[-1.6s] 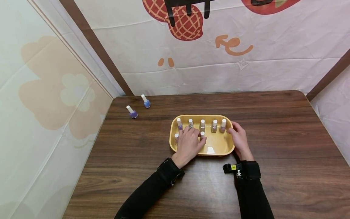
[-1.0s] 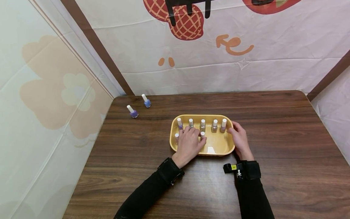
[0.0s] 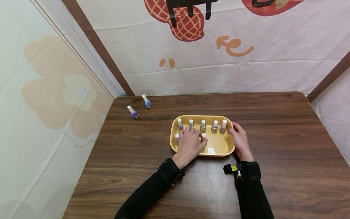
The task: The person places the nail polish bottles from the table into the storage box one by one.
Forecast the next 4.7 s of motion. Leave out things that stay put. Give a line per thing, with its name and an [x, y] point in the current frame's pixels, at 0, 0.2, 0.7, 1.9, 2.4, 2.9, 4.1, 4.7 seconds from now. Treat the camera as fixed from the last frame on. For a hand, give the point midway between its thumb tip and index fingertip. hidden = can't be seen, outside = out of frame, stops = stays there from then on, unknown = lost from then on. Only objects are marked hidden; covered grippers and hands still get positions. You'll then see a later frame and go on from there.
left hand: [196, 139] [196, 139] [196, 138] [140, 116] [129, 115] [123, 114] [126, 111] [126, 112]

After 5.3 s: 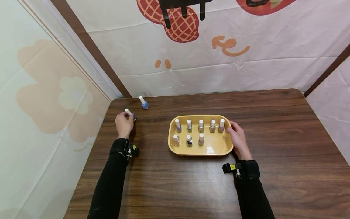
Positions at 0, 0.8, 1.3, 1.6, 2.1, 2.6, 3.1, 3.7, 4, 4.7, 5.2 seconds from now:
purple nail polish bottle with white cap: [131, 115] [131, 115] [131, 115] [133, 115] [136, 115] [138, 114] [140, 114] [144, 112] [145, 112] [152, 114] [156, 115]
left hand: [124, 114] [124, 114] [125, 114] [127, 114] [130, 114] [132, 114] [134, 113] [139, 111] [140, 111] [146, 114] [150, 114]

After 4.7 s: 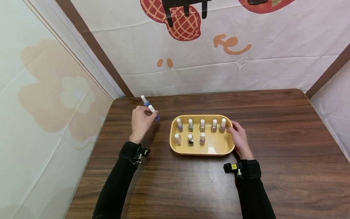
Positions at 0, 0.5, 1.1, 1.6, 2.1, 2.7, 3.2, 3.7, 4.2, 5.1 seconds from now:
purple nail polish bottle with white cap: [154, 113] [159, 113] [164, 112] [173, 112] [184, 115] [196, 120] [206, 124] [212, 128] [215, 131] [215, 136]
left hand: [148, 113] [152, 113] [157, 113] [166, 113] [177, 117] [189, 121] [199, 124] [205, 128] [207, 132] [208, 137]

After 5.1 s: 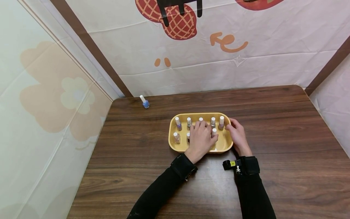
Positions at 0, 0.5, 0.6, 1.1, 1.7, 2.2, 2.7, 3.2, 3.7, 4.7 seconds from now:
left hand: [206, 135] [206, 136] [205, 136] [205, 137] [206, 137] [202, 132] [178, 119] [151, 110] [141, 107] [137, 102]

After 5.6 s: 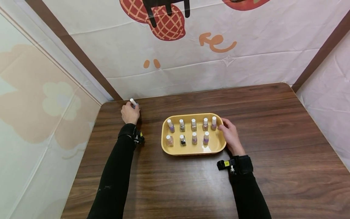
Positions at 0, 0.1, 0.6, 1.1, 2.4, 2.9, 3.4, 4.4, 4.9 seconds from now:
blue nail polish bottle with white cap: [135, 105] [135, 105] [135, 105] [135, 105] [150, 102] [160, 101] [170, 102] [194, 108] [207, 115]
left hand: [128, 105] [128, 105] [128, 105] [128, 105] [144, 103] [153, 102] [163, 103] [185, 109] [198, 116]

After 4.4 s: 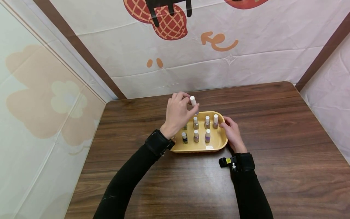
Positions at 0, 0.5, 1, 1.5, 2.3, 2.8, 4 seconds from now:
blue nail polish bottle with white cap: [194, 105] [207, 112] [212, 120] [215, 126] [218, 131] [220, 133] [220, 134]
left hand: [187, 106] [199, 113] [205, 121] [208, 127] [209, 132] [211, 133] [213, 132]

